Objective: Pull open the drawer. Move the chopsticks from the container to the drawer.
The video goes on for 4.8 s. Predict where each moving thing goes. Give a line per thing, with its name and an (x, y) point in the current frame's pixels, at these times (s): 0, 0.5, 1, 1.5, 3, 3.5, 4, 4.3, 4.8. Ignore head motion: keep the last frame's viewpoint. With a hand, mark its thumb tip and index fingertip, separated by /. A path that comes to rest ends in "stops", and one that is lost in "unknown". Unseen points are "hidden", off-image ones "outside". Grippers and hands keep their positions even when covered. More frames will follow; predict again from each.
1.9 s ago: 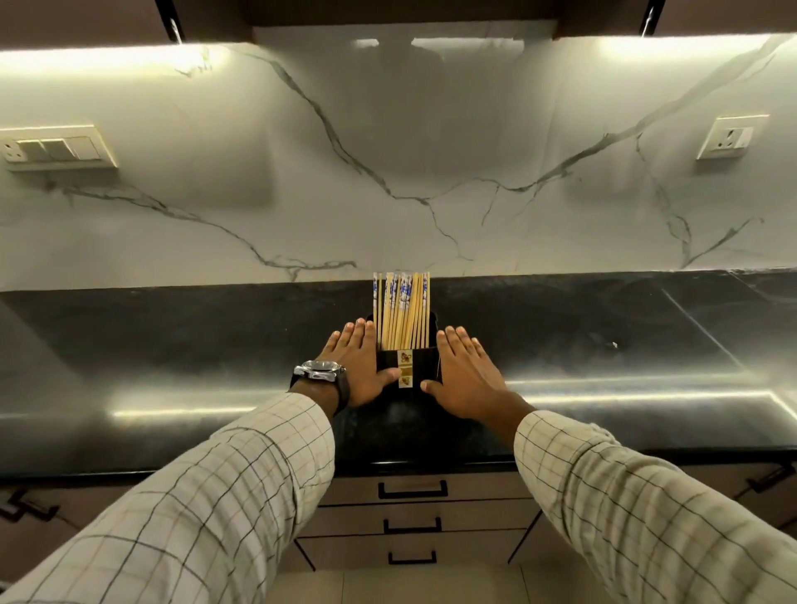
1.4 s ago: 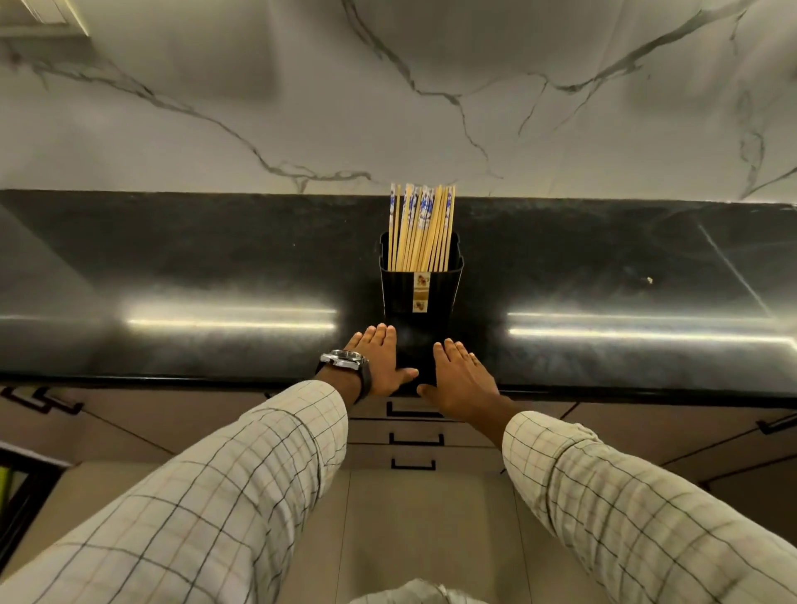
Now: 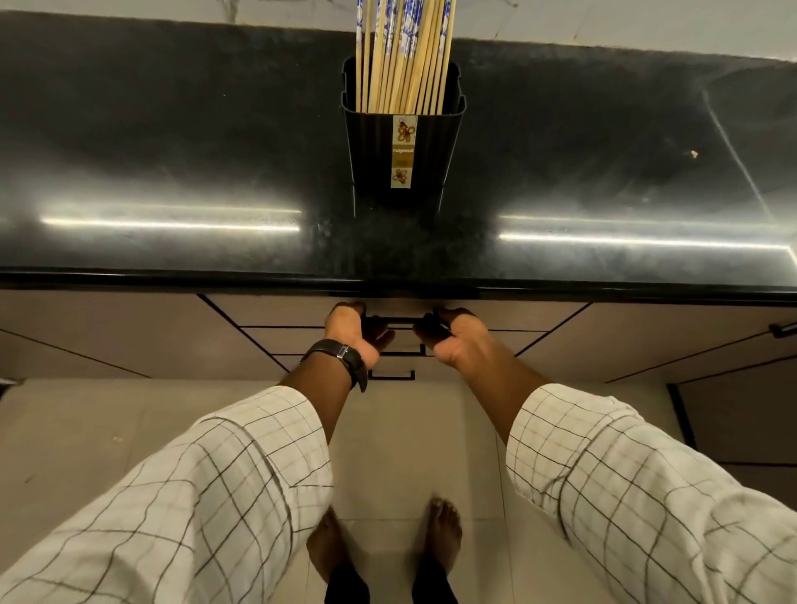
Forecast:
kitchen drawer with black handle: (403, 314) (400, 323) (402, 352) (402, 376) (408, 352) stops
bunch of blue-patterned wooden chopsticks: hidden hidden hidden hidden hidden hidden (432, 74) (433, 63) outside
left hand: (366, 307)/(373, 306) (367, 349)/(371, 343) (363, 414)/(367, 403) (363, 454)/(367, 444) (319, 314)/(333, 335) (296, 68)/(315, 96) (280, 39)/(300, 56) (289, 53)/(310, 68) outside
right hand: (435, 308)/(429, 307) (429, 340)/(425, 335) (432, 400)/(429, 393) (431, 453)/(433, 447) (495, 329)/(489, 324) (473, 57)/(459, 63) (422, 34)/(435, 27) (431, 13)/(430, 8) outside

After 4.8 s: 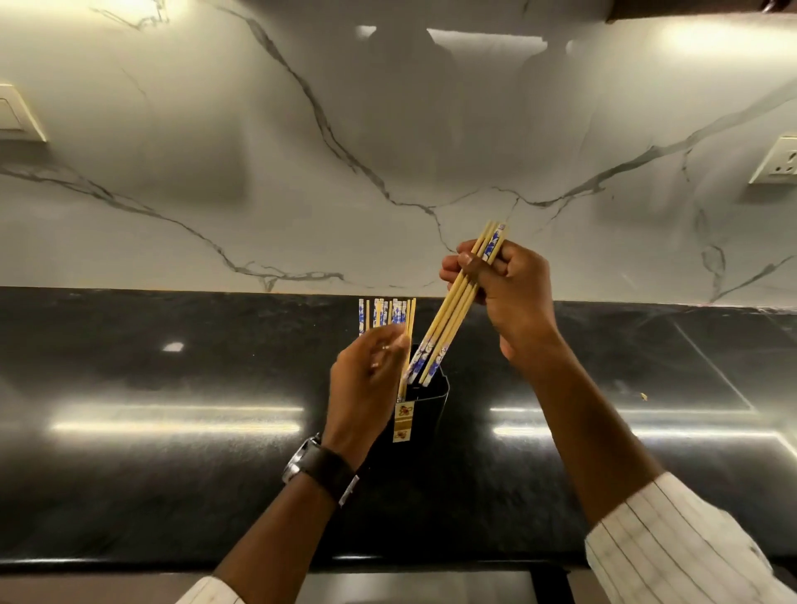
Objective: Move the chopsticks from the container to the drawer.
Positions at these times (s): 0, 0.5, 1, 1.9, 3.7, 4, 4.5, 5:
bunch of blue-patterned wooden chopsticks: (457, 305) (458, 448) (448, 469) (354, 516) outside outside outside outside
left hand: (402, 341)/(402, 330) (469, 437)/(487, 455) (458, 466)/(471, 484) (357, 500)/(370, 501) outside outside outside (372, 581)/outside
right hand: (467, 257)/(462, 251) (487, 373)/(477, 377) (519, 356)/(517, 357) (425, 597)/(416, 583) outside outside outside (465, 589)/(453, 593)

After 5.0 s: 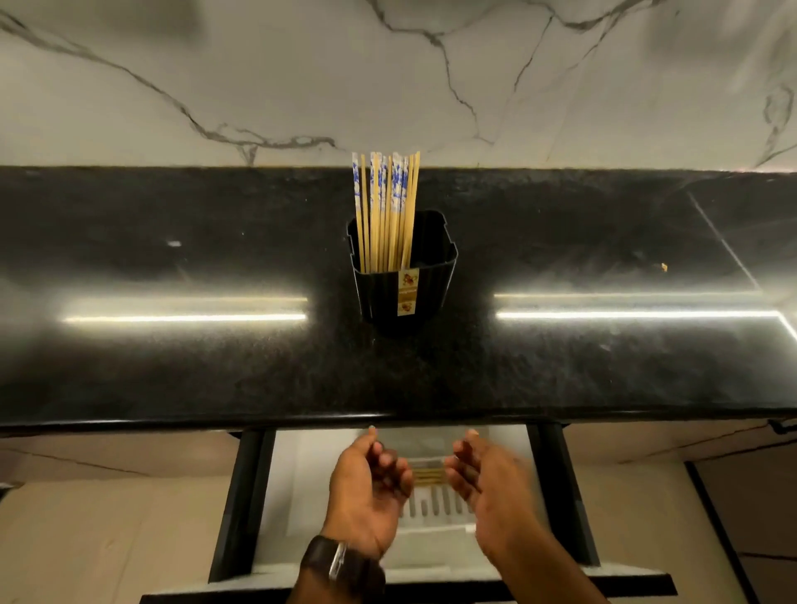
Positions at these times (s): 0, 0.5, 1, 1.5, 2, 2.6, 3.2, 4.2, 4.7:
bunch of blue-patterned wooden chopsticks: hidden hidden (407, 209) (426, 184) (441, 151) (506, 266) (576, 243) (481, 393) (478, 435)
left hand: (381, 431)/(385, 449) (349, 227)/(372, 218) (357, 218)/(374, 209) (389, 206)/(400, 189) (388, 199)/(395, 181) (495, 271)/(520, 295) (411, 279)/(441, 277) (483, 385)/(500, 391) (483, 418)/(497, 443)
right hand: (469, 435)/(457, 439) (416, 186)/(435, 160) (401, 184)/(406, 178) (417, 154)/(419, 148) (445, 109)/(447, 90) (538, 175)/(529, 176) (638, 259)/(627, 248) (487, 349)/(483, 333) (481, 365)/(476, 341)

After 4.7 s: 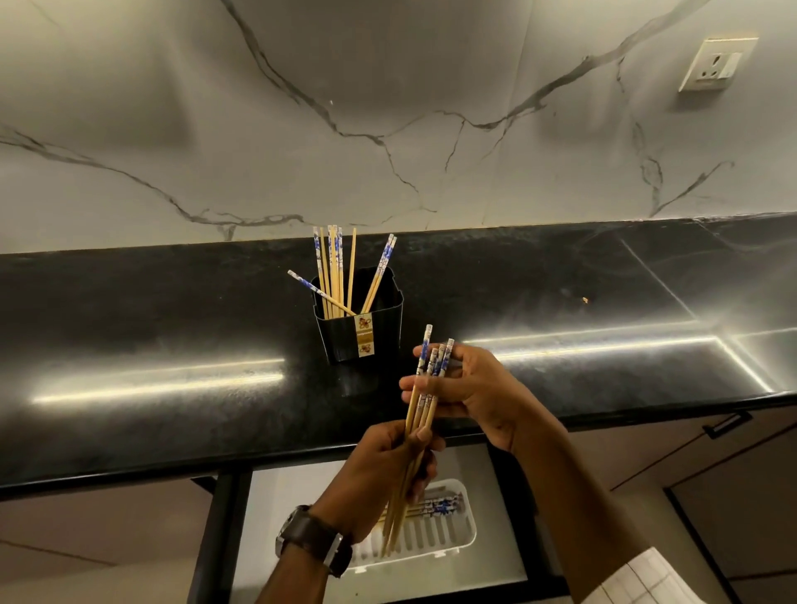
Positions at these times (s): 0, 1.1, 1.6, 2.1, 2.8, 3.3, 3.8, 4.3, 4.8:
bunch of blue-patterned wooden chopsticks: (413, 436) (408, 455) (376, 524) (391, 533) (397, 550) stops
bunch of blue-patterned wooden chopsticks: hidden hidden hidden hidden hidden hidden hidden (348, 270) (379, 259)
left hand: (422, 426)/(439, 449) (396, 475)/(401, 500) (353, 514)/(354, 509) (357, 530)/(365, 527) (331, 440)/(336, 447) (326, 294)/(305, 299) (335, 310)/(324, 292) (335, 310)/(313, 295) (334, 312)/(313, 298)
right hand: (416, 381)/(414, 364) (439, 426)/(433, 420) (417, 523)/(408, 519) (427, 515)/(416, 526) (412, 468)/(400, 475) (379, 268)/(412, 250) (317, 291)/(376, 217) (337, 258)/(342, 253) (378, 236)/(382, 233)

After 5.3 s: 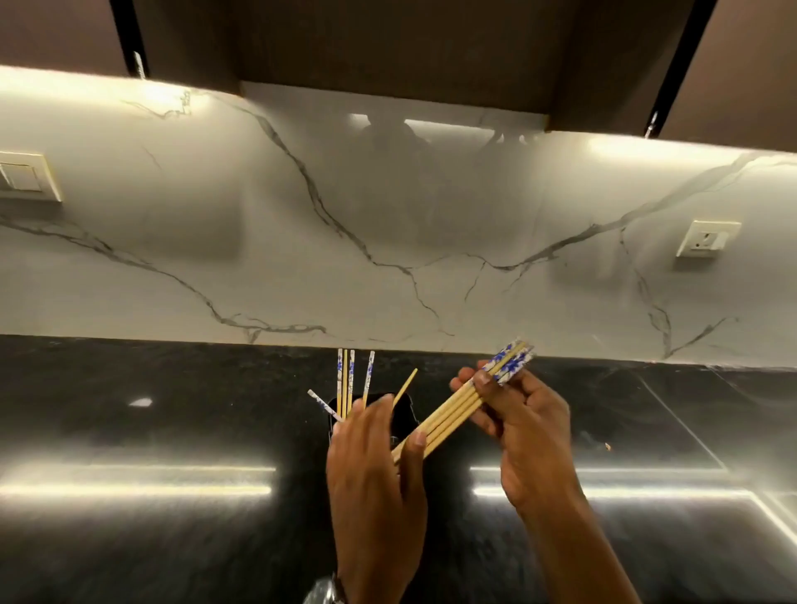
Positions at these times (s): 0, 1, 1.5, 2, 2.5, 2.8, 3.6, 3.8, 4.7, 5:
bunch of blue-patterned wooden chopsticks: (455, 408) (423, 532) (423, 524) (428, 531) outside outside outside outside outside outside
left hand: (419, 436)/(400, 405) (397, 528)/(412, 549) (410, 509)/(429, 501) (416, 524)/(433, 516) (477, 600)/outside outside outside outside outside outside
right hand: (482, 378)/(482, 367) (628, 383)/(627, 383) outside outside (491, 476)/(491, 453) (470, 550)/(466, 543) outside outside outside outside

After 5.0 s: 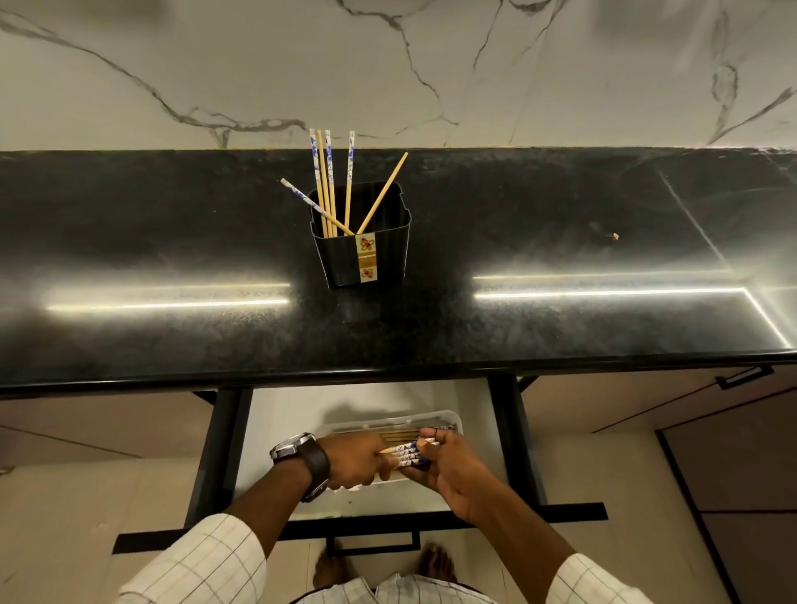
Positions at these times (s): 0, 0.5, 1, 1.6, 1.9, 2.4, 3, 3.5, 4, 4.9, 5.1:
bunch of blue-patterned wooden chopsticks: (374, 456) (371, 433) (379, 460) (386, 450) (384, 455) hidden hidden hidden hidden hidden hidden
bunch of blue-patterned wooden chopsticks: hidden hidden hidden hidden hidden hidden (331, 187) (357, 178) (380, 87) (373, 244) (355, 269)
left hand: (399, 455)/(391, 478) (333, 422)/(332, 423) (338, 462)/(339, 452) (342, 432)/(353, 433) (332, 385)/(332, 393) (343, 242)/(321, 214) (346, 234)/(346, 226) (348, 240)/(333, 218) (365, 148)/(372, 121) (370, 229)/(401, 221) (359, 251)/(387, 247)
right hand: (419, 446)/(415, 438) (432, 453)/(428, 448) (435, 450)/(426, 446) (441, 432)/(421, 436) (429, 385)/(419, 390) (394, 192)/(415, 176) (314, 178)/(330, 168) (356, 145)/(352, 145) (388, 39)/(384, 22) (385, 315)/(380, 271) (418, 314)/(453, 259)

